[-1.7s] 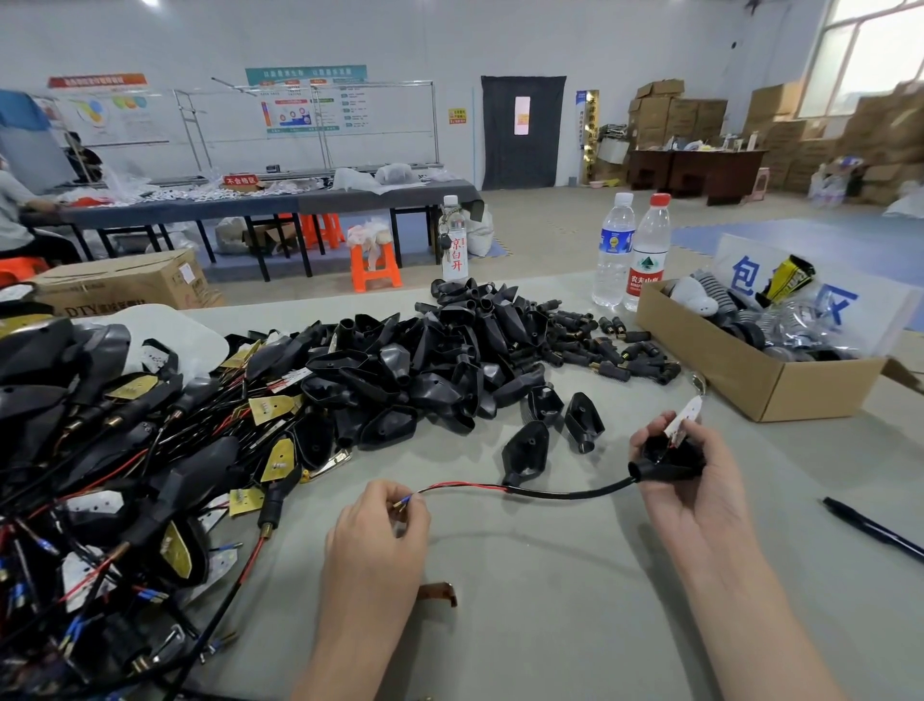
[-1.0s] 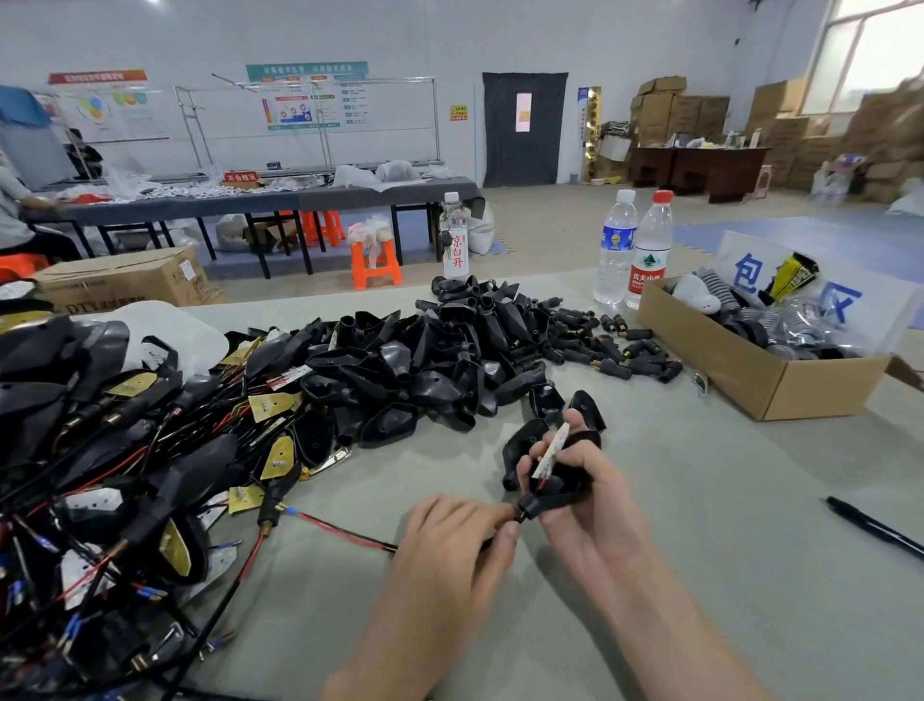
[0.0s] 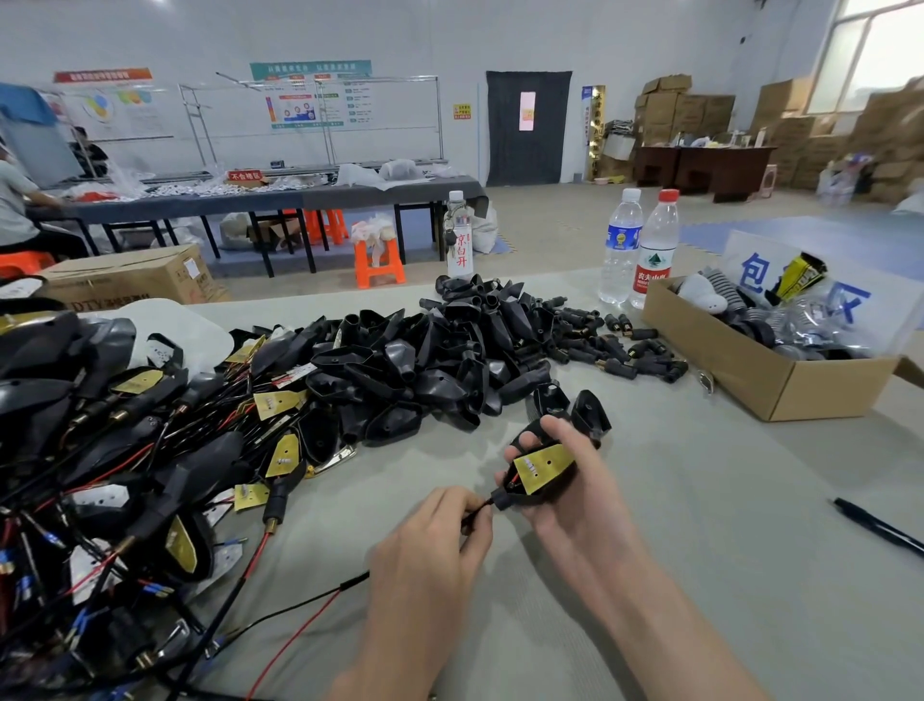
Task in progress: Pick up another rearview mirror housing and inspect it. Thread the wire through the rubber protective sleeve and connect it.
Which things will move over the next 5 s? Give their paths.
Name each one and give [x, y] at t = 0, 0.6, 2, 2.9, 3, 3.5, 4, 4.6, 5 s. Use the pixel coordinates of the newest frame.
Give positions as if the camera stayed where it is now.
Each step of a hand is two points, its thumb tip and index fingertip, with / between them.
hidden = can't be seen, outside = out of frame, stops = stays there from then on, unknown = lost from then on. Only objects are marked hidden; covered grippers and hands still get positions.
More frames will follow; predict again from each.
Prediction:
black mirror housing with yellow circuit board and wires: [539, 474] [535, 476] [674, 454] [745, 485] [746, 484] [759, 483] [771, 490] [773, 488] [779, 488]
black rubber sleeve with brass threaded end: hidden hidden hidden hidden hidden hidden hidden [620, 371] [501, 412]
left hand: [491, 515]/[484, 528] [482, 514]/[478, 521] [405, 487]/[412, 491] [493, 529]/[486, 536] [491, 522]/[493, 524] [541, 367]/[547, 359] [579, 372]/[595, 357] [617, 367]/[610, 354] [497, 401]/[498, 411]
right hand: [545, 419]/[531, 427] [506, 453]/[526, 444] [677, 422]/[685, 421] [483, 491]/[498, 525] [495, 485]/[509, 518] [612, 409]/[597, 416] [641, 407]/[623, 405] [648, 402]/[623, 404] [564, 419]/[551, 437]

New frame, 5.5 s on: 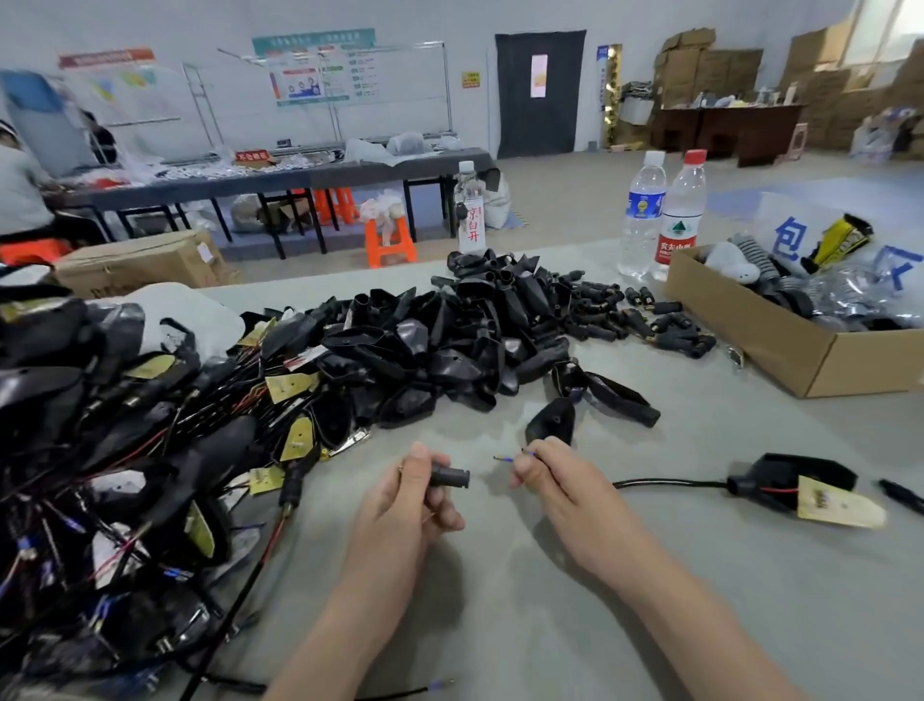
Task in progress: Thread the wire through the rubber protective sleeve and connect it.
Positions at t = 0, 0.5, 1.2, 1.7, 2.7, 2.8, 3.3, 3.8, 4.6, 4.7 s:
black mirror housing with yellow circuit board and wires: [794, 483] [780, 485] [769, 485] [734, 487] [730, 488] [731, 487] [707, 466] [689, 466] [671, 444] [671, 447]
black rubber sleeve with brass threaded end: [448, 477] [435, 467] [464, 481] [472, 490] [416, 476] [426, 476] [461, 471] [440, 492] [464, 494] [466, 494]
left hand: [419, 447]/[451, 463] [412, 447]/[442, 458] [443, 461]/[470, 467] [442, 459]/[483, 473] [376, 447]/[427, 469] [388, 447]/[431, 471] [472, 492]/[466, 448] [425, 448]/[447, 482] [449, 446]/[470, 485] [442, 451]/[478, 481]
right hand: [516, 454]/[506, 487] [504, 466]/[500, 471] [492, 481]/[486, 477] [504, 451]/[476, 462] [487, 484]/[479, 491] [491, 478]/[483, 490] [493, 468]/[485, 454] [493, 470]/[471, 466] [468, 483]/[464, 467] [470, 489]/[465, 467]

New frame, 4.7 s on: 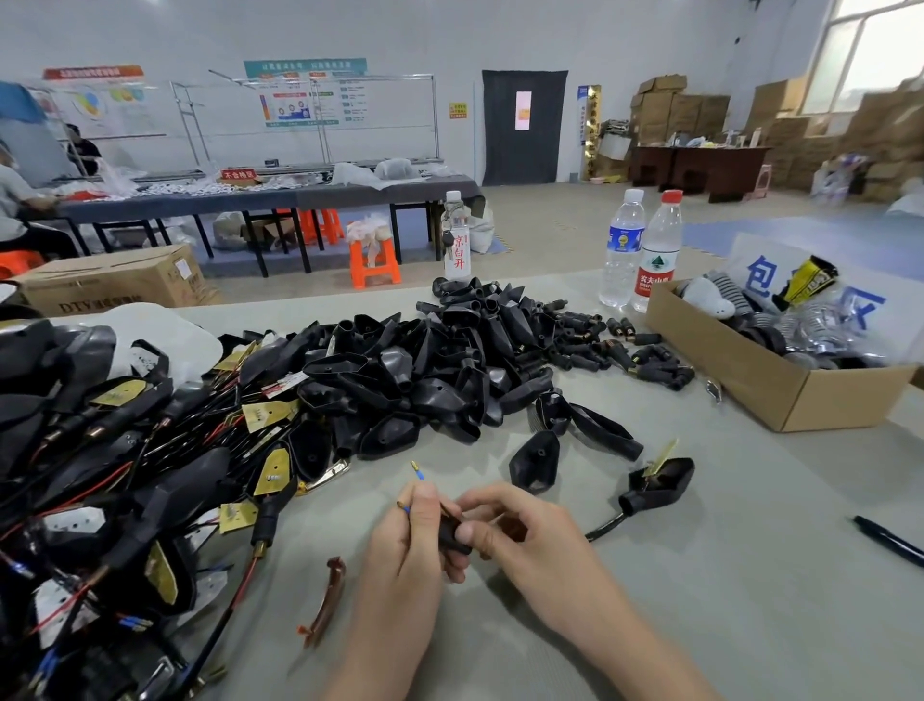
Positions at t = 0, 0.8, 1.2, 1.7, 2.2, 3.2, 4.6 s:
black mirror housing with yellow circuit board and wires: [658, 486] [647, 505] [643, 512] stops
black rubber sleeve with brass threaded end: [452, 535] [401, 510] [397, 509] [409, 508] [428, 512] [426, 507] [433, 507]
left hand: [428, 489]/[465, 520] [361, 474]/[402, 494] [352, 473]/[395, 490] [366, 471]/[410, 489] [391, 472]/[436, 495] [394, 471]/[433, 483] [391, 473]/[441, 477]
right hand: [455, 528]/[451, 505] [500, 500]/[469, 481] [492, 517]/[455, 505] [489, 516]/[460, 510] [468, 515]/[452, 515] [462, 520]/[465, 533] [464, 521]/[460, 528]

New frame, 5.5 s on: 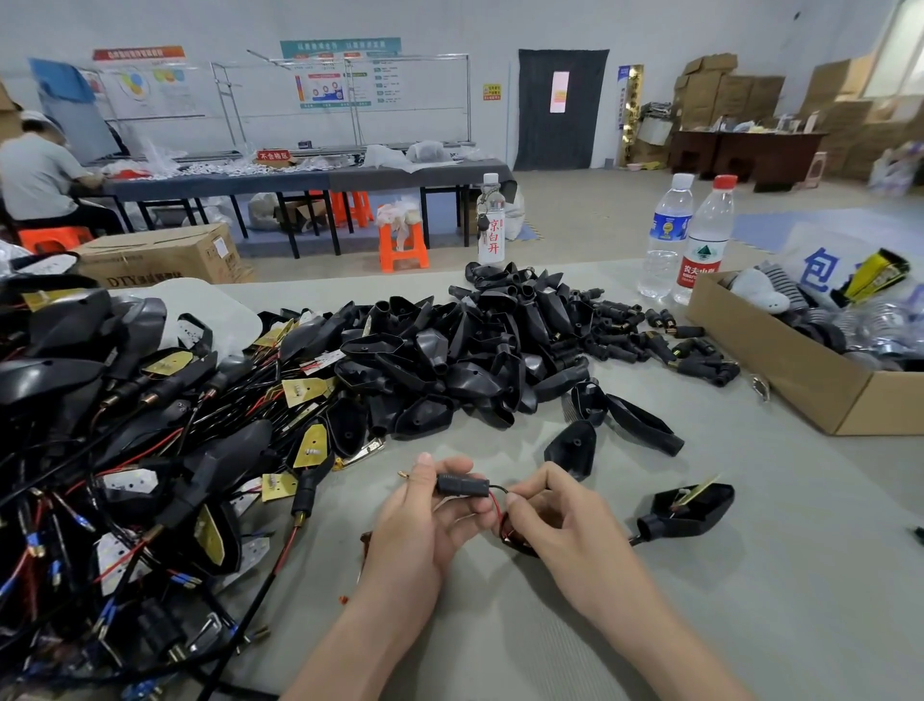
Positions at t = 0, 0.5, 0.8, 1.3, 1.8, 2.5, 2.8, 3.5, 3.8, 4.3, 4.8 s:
black rubber sleeve with brass threaded end: [462, 486] [473, 482] [472, 480] [476, 481] [467, 479] [468, 490] [479, 491] [477, 492] [475, 490] [476, 495] [505, 500]
left hand: [425, 453]/[467, 468] [459, 458]/[470, 453] [482, 471]/[473, 450] [485, 476]/[488, 461] [436, 449]/[472, 451] [409, 447]/[447, 441] [401, 446]/[437, 440] [391, 444]/[426, 444] [387, 447]/[425, 451] [428, 461]/[454, 463] [421, 444]/[457, 447]
right hand: [502, 496]/[508, 508] [509, 487]/[508, 495] [512, 485]/[510, 498] [507, 491]/[504, 497] [496, 494]/[494, 487] [508, 504]/[494, 505] [515, 502]/[503, 500] [507, 508]/[494, 498] [507, 508]/[494, 498] [504, 509]/[496, 500] [501, 517]/[491, 489]

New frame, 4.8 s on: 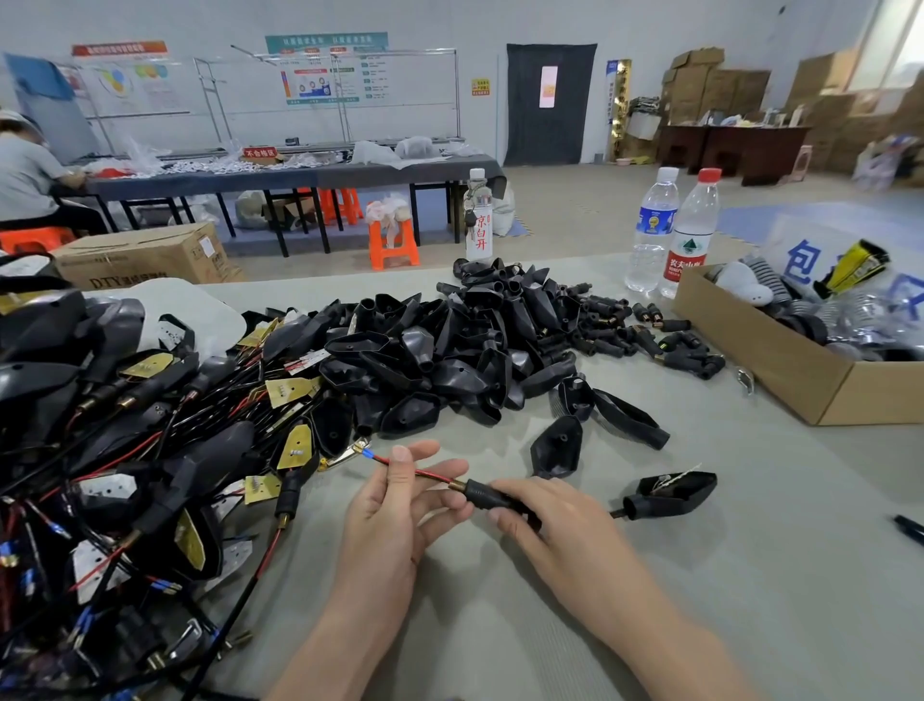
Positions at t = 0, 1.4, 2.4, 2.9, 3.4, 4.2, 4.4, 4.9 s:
black mirror housing with yellow circuit board and wires: [671, 494] [576, 481] [553, 481] [556, 480] [562, 489] [553, 501] [555, 504] [553, 480]
black rubber sleeve with brass threaded end: [489, 497] [475, 479] [457, 482] [475, 482] [452, 477] [450, 483] [446, 485] [463, 470]
left hand: [403, 443]/[440, 445] [415, 452]/[435, 455] [434, 464]/[445, 456] [451, 471]/[465, 462] [418, 459]/[442, 456] [404, 451]/[441, 457] [399, 449]/[430, 453] [380, 441]/[413, 451]
right hand: [486, 514]/[477, 486] [528, 496]/[526, 449] [530, 493]/[542, 484] [542, 484]/[547, 472] [565, 478]/[556, 455] [542, 501]/[534, 473] [544, 503]/[534, 477] [534, 474]/[531, 446]

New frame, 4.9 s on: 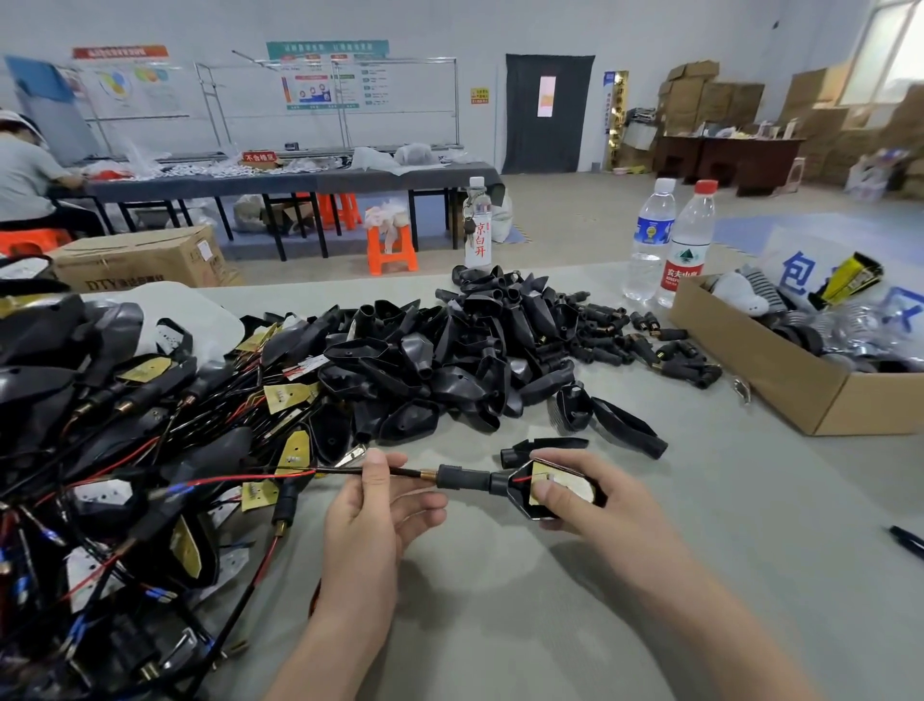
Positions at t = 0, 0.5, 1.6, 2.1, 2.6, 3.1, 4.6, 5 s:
black mirror housing with yellow circuit board and wires: [552, 489] [546, 487] [533, 497] [541, 490] [535, 497] [540, 494] stops
left hand: [379, 449]/[412, 459] [431, 462]/[444, 451] [412, 451]/[430, 453] [400, 449]/[417, 459] [391, 450]/[406, 469] [403, 455]/[415, 463] [429, 462]/[436, 466] [419, 462]/[426, 469]

